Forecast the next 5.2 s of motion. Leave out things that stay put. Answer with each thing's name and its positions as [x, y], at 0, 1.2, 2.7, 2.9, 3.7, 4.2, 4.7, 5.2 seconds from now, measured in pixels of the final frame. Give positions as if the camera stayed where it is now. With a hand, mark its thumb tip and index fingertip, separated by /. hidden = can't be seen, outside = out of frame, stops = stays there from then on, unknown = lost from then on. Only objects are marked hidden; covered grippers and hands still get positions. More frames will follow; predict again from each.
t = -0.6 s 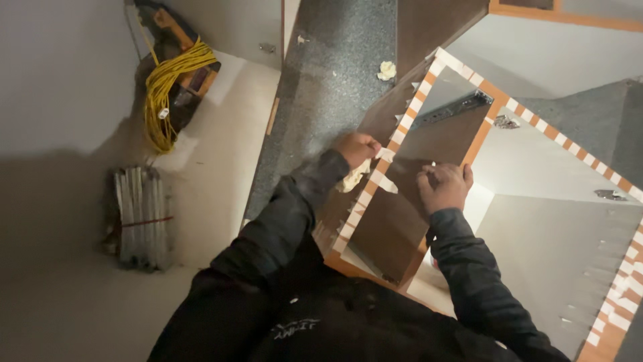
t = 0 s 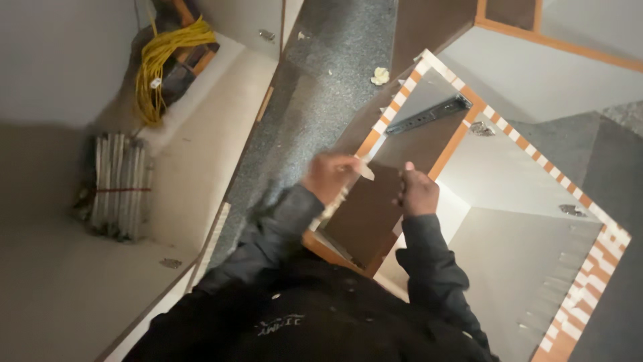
crumpled wad of masking tape: hidden [320, 219] [368, 244] [367, 234] [369, 239] [363, 239] [363, 238] [357, 241]
strip of masking tape: [364, 170] [363, 187] hidden hidden hidden hidden hidden hidden
left hand: [362, 166]/[362, 162] [358, 187]/[356, 182] [329, 186]/[329, 181] [332, 183]/[333, 182] [332, 173]/[333, 170] [332, 169]/[333, 160] [324, 175]/[327, 173] [322, 173]/[324, 176]
right hand: [409, 162]/[398, 178] [373, 180]/[372, 193] [375, 226]/[368, 224] [371, 207]/[363, 203] [372, 215]/[365, 213] [368, 216]/[361, 222] [367, 215]/[359, 222] [357, 216]/[355, 226]

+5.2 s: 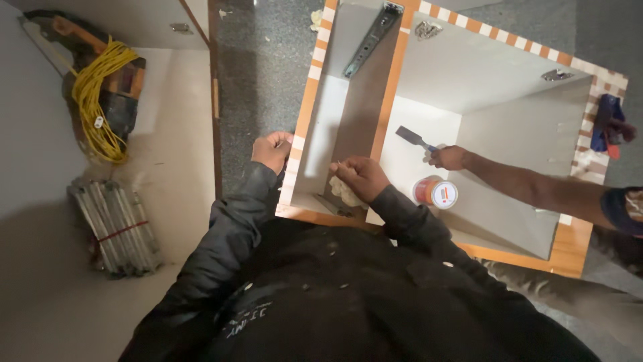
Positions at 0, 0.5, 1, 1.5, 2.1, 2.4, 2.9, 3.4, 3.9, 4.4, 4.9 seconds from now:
crumpled wad of masking tape: [345, 191] [343, 190] [323, 182] [327, 193] [325, 197] [320, 193] [344, 184] [369, 175] [384, 170] [375, 170] [334, 172]
left hand: [292, 140]/[295, 143] [282, 142]/[286, 142] [282, 148]/[288, 148] [277, 136]/[277, 140] [287, 150]/[281, 152] [304, 179]/[302, 179] [313, 203]/[318, 168] [305, 166]/[309, 155] [307, 144]/[306, 142] [309, 141]/[304, 148] [312, 175]/[312, 164]
right hand: [334, 168]/[339, 177] [336, 165]/[333, 171] [320, 148]/[317, 172] [314, 165]/[312, 180] [311, 171]/[312, 167] [307, 182]/[302, 170] [304, 206]/[295, 190] [379, 148]/[367, 156] [397, 141]/[382, 151] [378, 148]/[374, 150] [329, 149]/[324, 151]

